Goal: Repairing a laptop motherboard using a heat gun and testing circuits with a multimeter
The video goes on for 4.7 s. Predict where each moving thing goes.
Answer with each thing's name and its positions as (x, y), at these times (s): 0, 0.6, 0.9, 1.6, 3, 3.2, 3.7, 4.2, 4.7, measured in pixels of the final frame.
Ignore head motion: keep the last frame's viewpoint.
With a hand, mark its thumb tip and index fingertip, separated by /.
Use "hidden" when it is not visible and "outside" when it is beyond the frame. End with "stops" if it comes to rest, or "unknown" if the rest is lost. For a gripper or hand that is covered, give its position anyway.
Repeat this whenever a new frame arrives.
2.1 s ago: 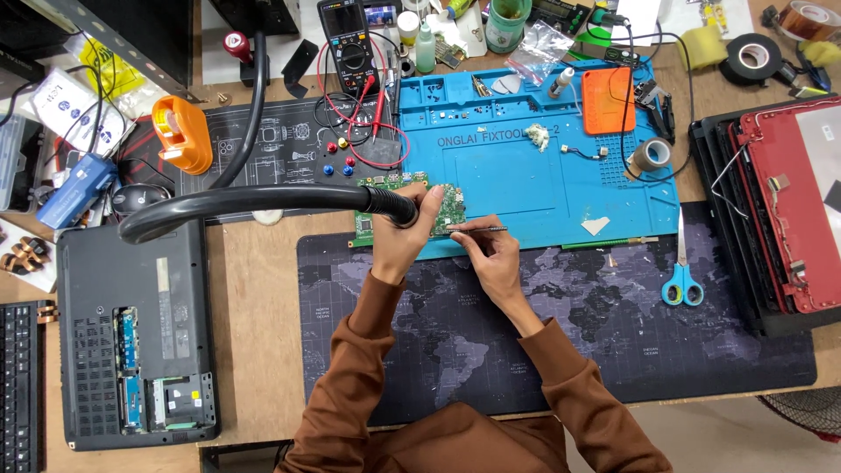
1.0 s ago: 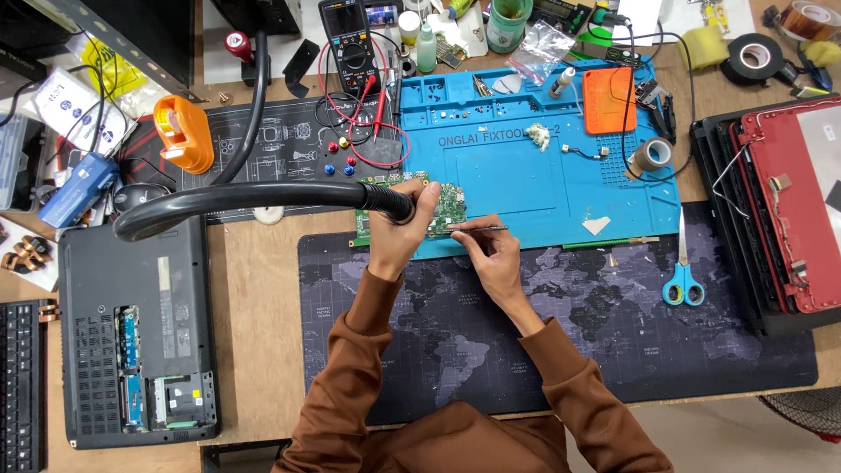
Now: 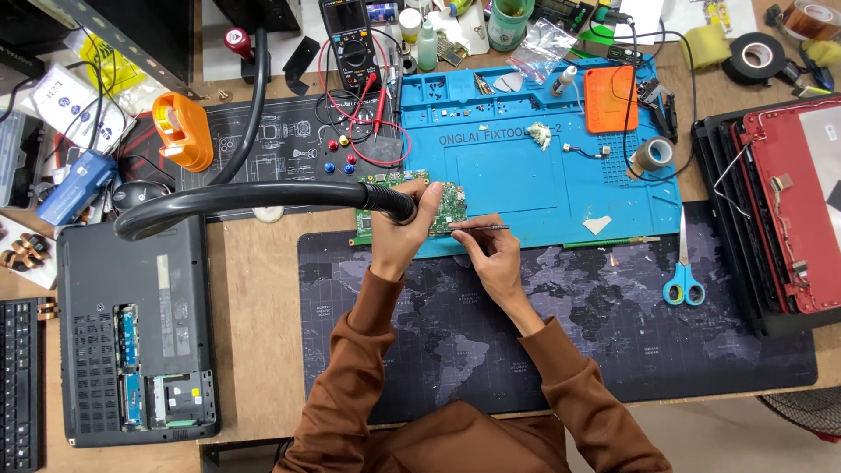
black hot air gun with hose: (397, 205) (396, 205) (398, 206) (394, 205) (306, 205) (308, 203) stops
metal tweezers: (476, 229) (476, 230) (476, 230) (477, 230) (454, 99) stops
left hand: (439, 181)/(430, 220) (439, 180)/(429, 221) (440, 181)/(430, 222) (437, 179)/(428, 220) (324, 169)/(329, 212) stops
right hand: (457, 231)/(463, 226) (455, 232)/(462, 228) (456, 233)/(463, 227) (456, 232)/(463, 227) (439, 102)/(448, 99) stops

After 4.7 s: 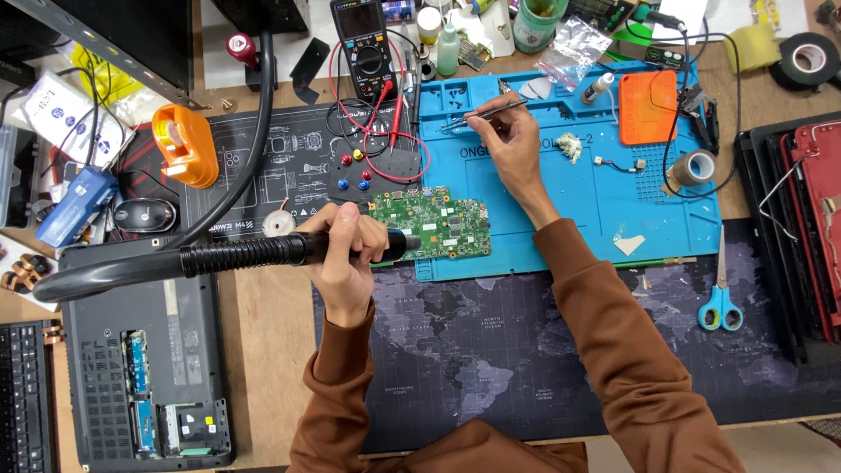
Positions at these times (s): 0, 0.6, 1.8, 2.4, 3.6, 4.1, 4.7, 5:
black hot air gun with hose: (336, 246) (361, 252) (419, 231) (411, 233) (418, 240) (409, 245) (417, 237) (408, 249)
metal tweezers: (484, 114) (532, 186) (508, 254) (504, 252) (505, 252) (505, 252) (504, 244) (499, 245)
left hand: (350, 208)/(356, 253) (386, 211)/(384, 259) (467, 203)/(456, 253) (458, 205)/(450, 254) (461, 208)/(451, 254) (453, 213)/(444, 261) (461, 210)/(453, 255) (452, 218)/(443, 265)
right hand: (469, 115)/(477, 112) (513, 186)/(522, 186) (484, 257)/(491, 249) (479, 256)/(486, 249) (479, 254)/(487, 247) (482, 254)/(489, 247) (482, 248)/(489, 242) (476, 250)/(484, 244)

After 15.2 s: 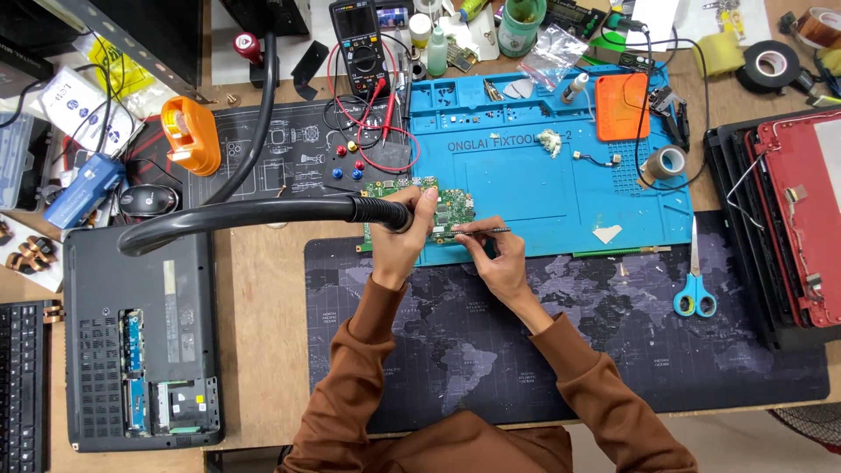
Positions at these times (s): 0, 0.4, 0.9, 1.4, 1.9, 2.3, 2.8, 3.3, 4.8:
metal tweezers: (477, 231) (477, 232) (484, 228) (498, 124) (468, 106) (468, 106) (495, 193) (483, 232) (478, 235)
right hand: (454, 234)/(460, 230) (455, 234)/(460, 230) (461, 230)/(467, 227) (482, 123)/(487, 125) (451, 106)/(460, 106) (454, 107)/(463, 103) (470, 196)/(475, 192) (460, 237)/(466, 231) (455, 238)/(461, 233)

